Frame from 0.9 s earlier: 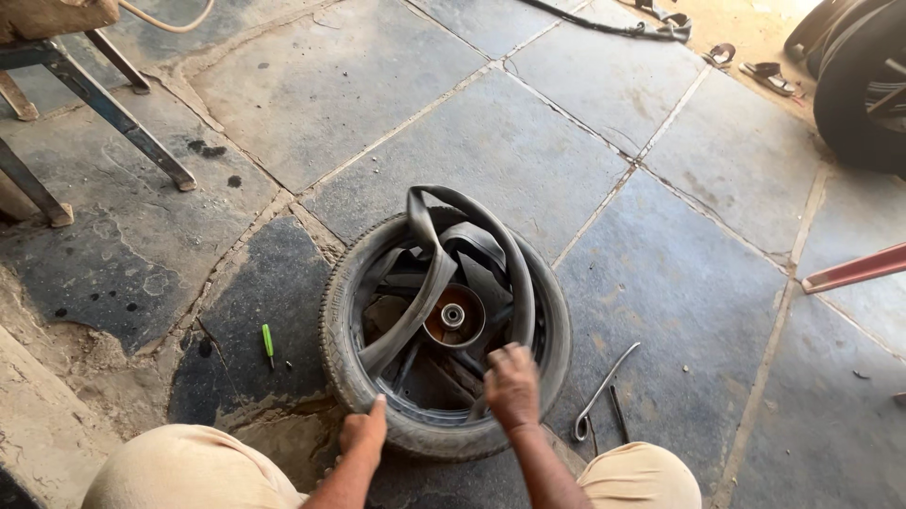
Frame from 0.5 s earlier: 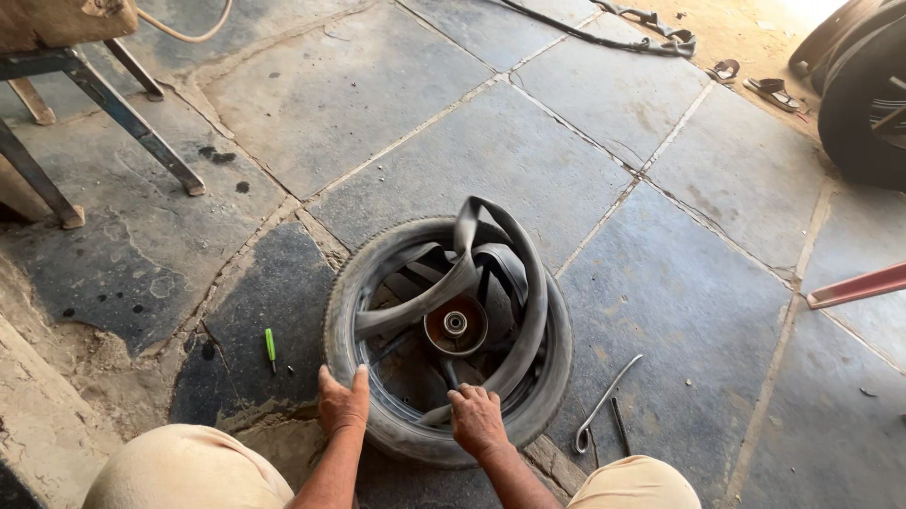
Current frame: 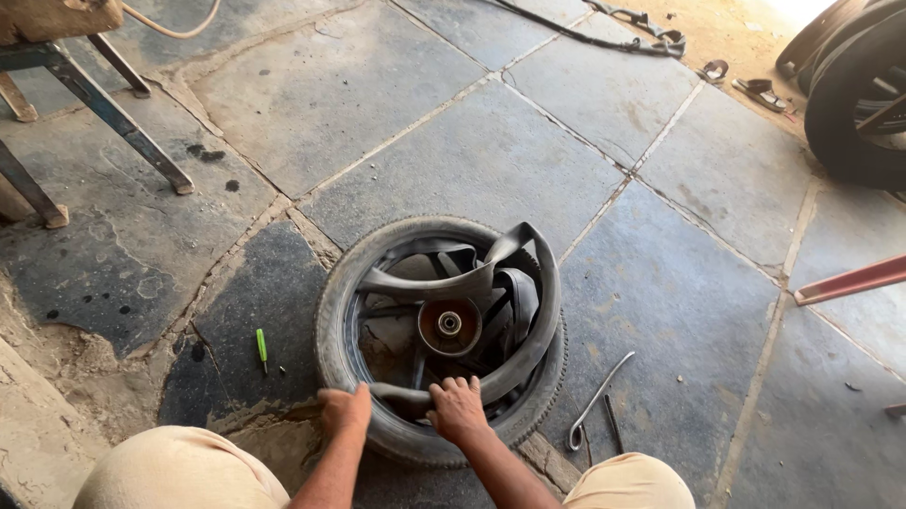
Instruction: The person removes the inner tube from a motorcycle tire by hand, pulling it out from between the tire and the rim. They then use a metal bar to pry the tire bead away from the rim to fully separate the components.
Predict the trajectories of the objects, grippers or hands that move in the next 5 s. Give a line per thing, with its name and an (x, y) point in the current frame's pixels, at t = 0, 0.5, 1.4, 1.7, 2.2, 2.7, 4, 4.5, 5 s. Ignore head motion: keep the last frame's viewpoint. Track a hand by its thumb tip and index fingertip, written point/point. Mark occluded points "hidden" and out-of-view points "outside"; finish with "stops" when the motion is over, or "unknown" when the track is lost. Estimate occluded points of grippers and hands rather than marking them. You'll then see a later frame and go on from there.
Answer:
motorcycle wheel with tire: (446, 331) (443, 315) (440, 311) (438, 312) (443, 323) (432, 326) (436, 328) (439, 320) (433, 320)
gray rubber inner tube: (521, 283) (521, 279) (510, 301) (501, 292) (526, 299) (500, 259) (483, 242) (493, 228) (484, 227)
left hand: (364, 384)/(323, 393) (370, 383)/(311, 372) (368, 362)/(313, 344) (365, 365)/(314, 345) (364, 392)/(317, 370) (397, 449)/(392, 436) (411, 473)/(403, 432) (407, 460)/(401, 427) (406, 457)/(403, 431)
right hand: (430, 416)/(435, 393) (395, 366)/(404, 358) (365, 354)/(374, 352) (389, 368)/(400, 369) (431, 391)/(440, 383) (468, 394)/(465, 383) (425, 474)/(426, 424) (421, 467)/(426, 420) (421, 468)/(428, 428)

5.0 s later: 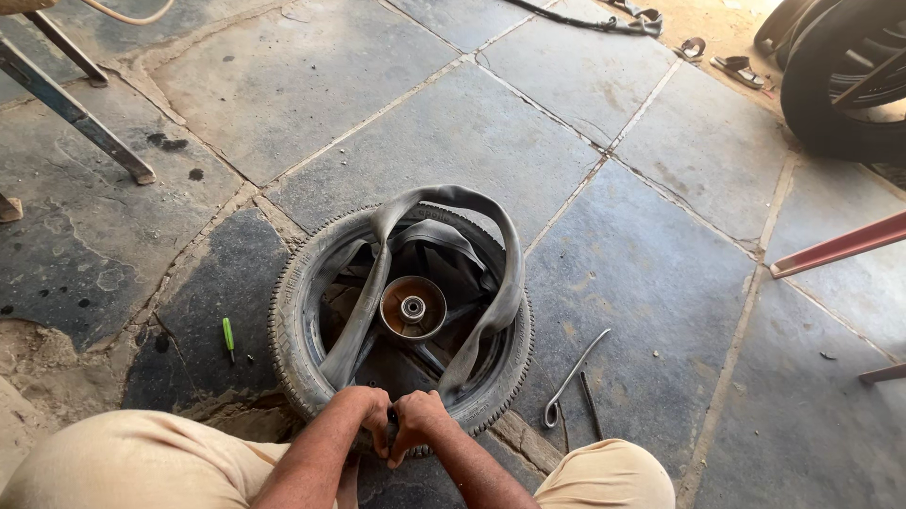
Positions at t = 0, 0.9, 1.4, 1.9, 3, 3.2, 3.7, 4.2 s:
gray rubber inner tube: (460, 221) (458, 219) (461, 228) (456, 233) (432, 232) (434, 235) (438, 235) (430, 237)
left hand: (380, 457)/(379, 432) (381, 464)/(379, 427) (387, 456)/(384, 408) (413, 440)/(397, 389) (449, 429)/(450, 394) (448, 431)/(449, 397) stops
right hand: (397, 469)/(405, 428) (448, 403)/(435, 391) (430, 378)/(438, 374) (463, 328)/(472, 327) (426, 389)/(431, 370) (428, 391)/(440, 378) (414, 363)/(430, 354) (414, 346)/(430, 338)

